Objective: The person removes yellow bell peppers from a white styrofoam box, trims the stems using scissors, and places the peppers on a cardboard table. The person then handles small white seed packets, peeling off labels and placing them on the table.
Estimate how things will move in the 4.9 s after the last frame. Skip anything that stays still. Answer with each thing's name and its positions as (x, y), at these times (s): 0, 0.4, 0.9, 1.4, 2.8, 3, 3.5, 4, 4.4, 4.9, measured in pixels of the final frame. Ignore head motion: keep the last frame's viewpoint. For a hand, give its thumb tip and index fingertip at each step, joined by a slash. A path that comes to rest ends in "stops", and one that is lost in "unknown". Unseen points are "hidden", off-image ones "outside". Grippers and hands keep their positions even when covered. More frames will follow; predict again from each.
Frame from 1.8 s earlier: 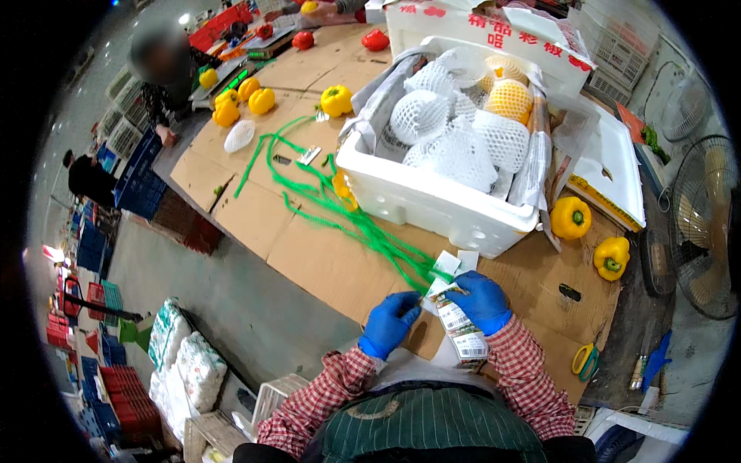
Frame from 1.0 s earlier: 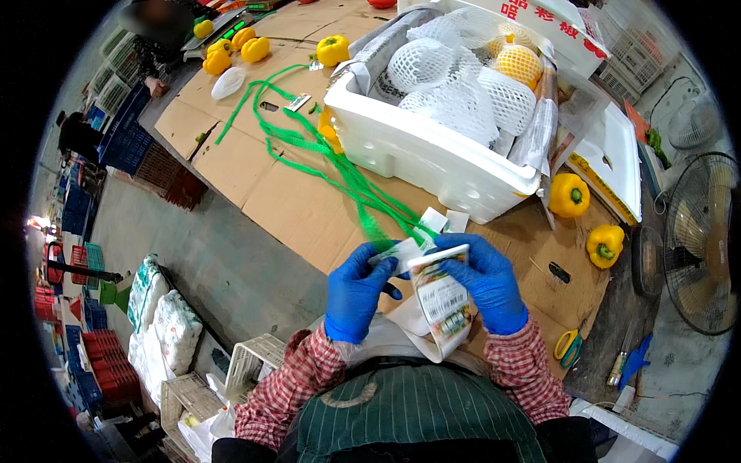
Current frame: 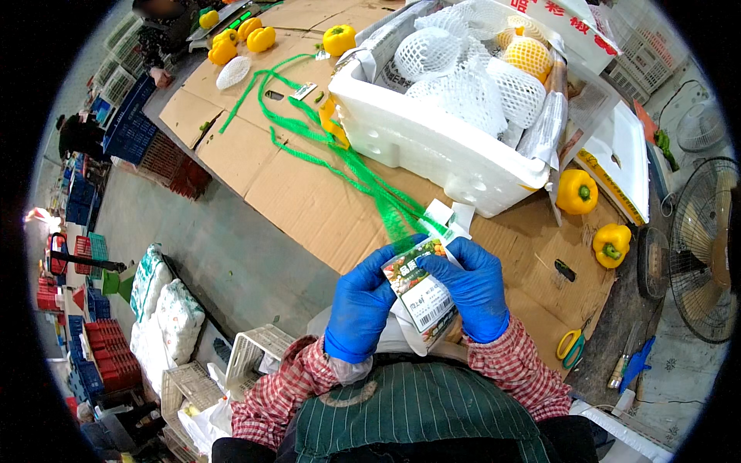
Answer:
strip of printed barcode labels: (424, 299) (425, 299) (428, 300) (423, 311) (437, 267) stops
green mesh bag with white tag: (405, 247) (407, 248) (409, 249) (401, 250) (418, 280) (411, 282) (421, 283) (389, 264) (392, 287) (241, 99)
left hand: (410, 275)/(409, 245) (413, 277)/(413, 245) (410, 290)/(408, 249) (399, 260)/(407, 247) (410, 272)/(405, 242) (401, 268)/(401, 246) (379, 249)/(410, 260) (374, 256)/(372, 259) (370, 276)/(372, 263) (225, 72)/(212, 51)
right hand: (424, 259)/(430, 264) (426, 259)/(432, 264) (425, 257)/(433, 263) (412, 267)/(424, 268) (440, 268)/(440, 246) (440, 277)/(434, 251) (456, 278)/(437, 271) (466, 259)/(459, 222) (446, 263)/(435, 262) (503, 247)/(492, 242)

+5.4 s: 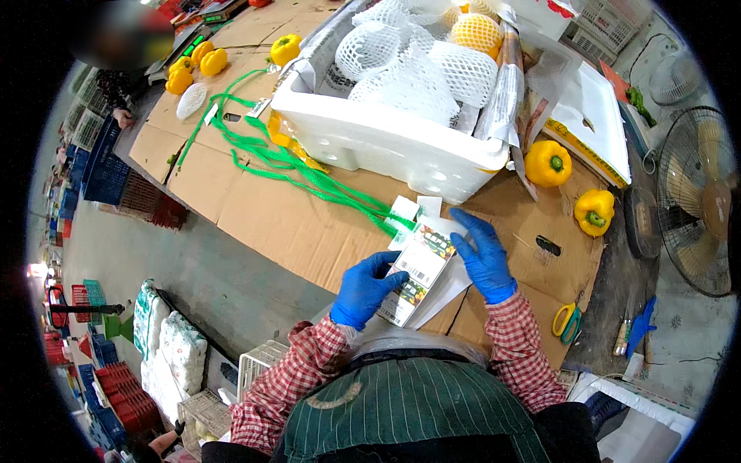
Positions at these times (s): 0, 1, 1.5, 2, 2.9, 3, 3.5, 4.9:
strip of printed barcode labels: (417, 272) (491, 334) (432, 320) (386, 300) (357, 300) (354, 301) (345, 302) (366, 299)
green mesh bag with white tag: hidden (419, 236) (401, 250) (386, 252) (357, 251) (355, 252) (356, 246) (369, 245)
left hand: (401, 275)/(398, 259) (384, 233)/(392, 214) (355, 228)/(373, 201) (351, 255)/(366, 240) (353, 276)/(362, 245) (353, 276)/(360, 245) unknown
right hand: (462, 238)/(460, 218) (526, 301)/(517, 290) (461, 293)/(452, 278) (415, 263)/(406, 258) (383, 265)/(386, 259) (379, 265)/(382, 262) (373, 262)/(377, 272) (383, 255)/(385, 267)

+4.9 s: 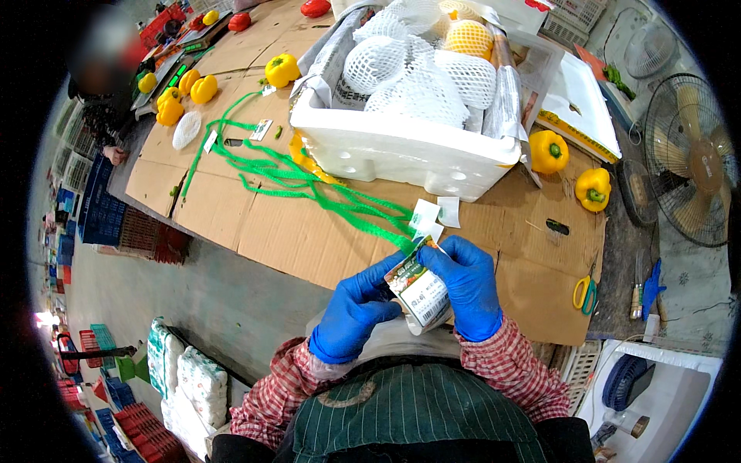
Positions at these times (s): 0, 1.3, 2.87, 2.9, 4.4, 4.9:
strip of printed barcode labels: (421, 296) (495, 235) stops
green mesh bag with white tag: (409, 248) (414, 270) (400, 258) (392, 255) (259, 132) (259, 132)
left hand: (403, 301)/(406, 256) (386, 241)/(412, 255) (376, 238)/(376, 238) (370, 236)/(370, 235) (438, 299)/(469, 271) (463, 315)/(501, 297)
right hand: (425, 254)/(427, 265) (434, 275)/(420, 257) (454, 237)/(433, 217) (459, 231)/(438, 209) (395, 311)/(390, 289) (409, 251)/(417, 217)

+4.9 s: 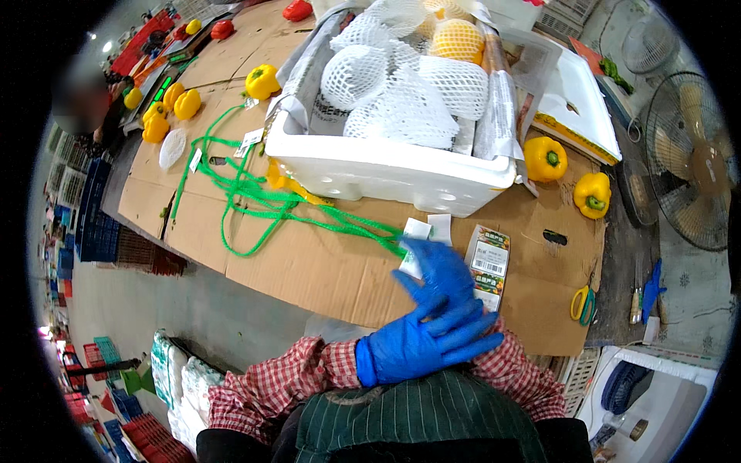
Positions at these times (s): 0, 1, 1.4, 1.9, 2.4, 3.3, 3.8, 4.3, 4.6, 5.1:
strip of printed barcode labels: (489, 269) (489, 269) (464, 297) (405, 326) (393, 327) (396, 323) (398, 325) (389, 333) (450, 297) (438, 256)
green mesh bag with white tag: (411, 264) (379, 272) (372, 270) (375, 280) (371, 280) (373, 278) (375, 285) (348, 280) (303, 258) (401, 287)
left hand: (455, 343)/(494, 326) (370, 285)/(371, 260) (363, 284)/(365, 262) (377, 297)/(376, 267) (381, 304)/(379, 273) (380, 306)/(378, 277) (376, 316)/(380, 284) (357, 284)/(356, 282) (291, 256)/(299, 251) (345, 275)/(372, 284)
right hand: (399, 275)/(406, 239) (491, 245)/(502, 229) (464, 256)/(462, 250) (406, 284)/(420, 290) (397, 281)/(414, 291) (394, 283)/(405, 288) (392, 284)/(409, 293) (385, 316)/(401, 305) (462, 282)/(471, 262) (417, 291)/(418, 263)

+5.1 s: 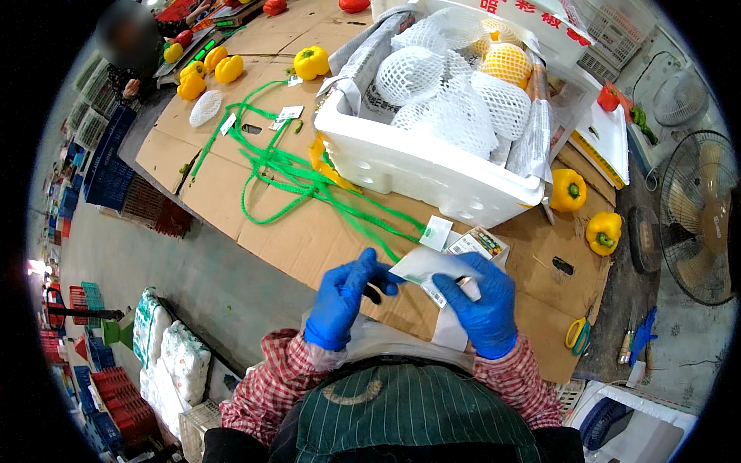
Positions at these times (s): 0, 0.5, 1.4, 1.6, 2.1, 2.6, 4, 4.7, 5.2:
strip of printed barcode labels: (476, 250) (476, 250) (476, 250) (476, 250) (476, 250) (476, 250) (470, 273) (425, 308) (424, 320)
green mesh bag with white tag: (426, 275) (408, 296) (391, 274) (404, 292) (200, 132) (262, 130) stops
green mesh bag with white tag: (435, 233) (435, 233) (435, 233) (435, 233) (435, 233) (435, 233) (372, 286) (414, 271) (404, 257)
strip of yellow tape: (326, 164) (326, 164) (326, 164) (326, 164) (326, 164) (358, 185) stops
left hand: (371, 257)/(392, 272) (397, 275)/(400, 255) (375, 255)/(377, 230) (393, 274)/(398, 250) (187, 137)/(188, 125) (382, 231)/(390, 220) (362, 226)/(378, 209) (360, 260)/(340, 207) (393, 274)/(400, 248)
right hand: (437, 284)/(442, 257) (436, 288)/(428, 266) (456, 289)/(445, 252) (421, 284)/(420, 272) (454, 263)/(444, 256) (515, 258)/(520, 246) (505, 258)/(503, 246) (434, 284)/(430, 276) (435, 287)/(436, 272)

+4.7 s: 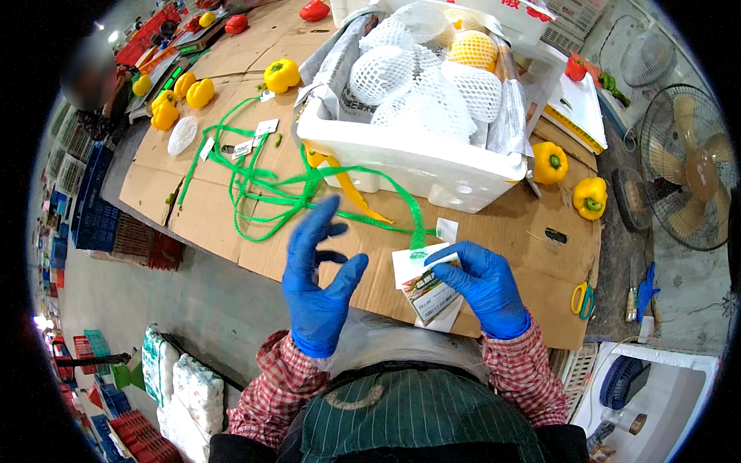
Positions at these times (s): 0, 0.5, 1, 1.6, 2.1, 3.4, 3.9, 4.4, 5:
strip of printed barcode labels: (433, 294) (435, 305) (431, 292) (432, 294) (434, 296) (490, 225) stops
green mesh bag with white tag: (417, 260) (405, 248) (418, 248) (419, 249) (418, 252) (427, 272) (441, 270) (413, 264) (173, 128)
left hand: (363, 258)/(336, 209) (397, 267)/(399, 241) (416, 282)/(415, 250) (420, 288)/(416, 254) (410, 286)/(416, 254) (405, 260)/(407, 245) (388, 245)/(415, 247) (397, 265)/(397, 259) (164, 144)/(150, 117)
right hand: (437, 270)/(433, 263) (439, 272)/(437, 258) (443, 257)/(454, 270) (443, 256)/(454, 268) (436, 256)/(450, 269) (447, 267)/(443, 244) (462, 262)/(449, 259) (456, 254)/(448, 238) (520, 221)/(523, 204)

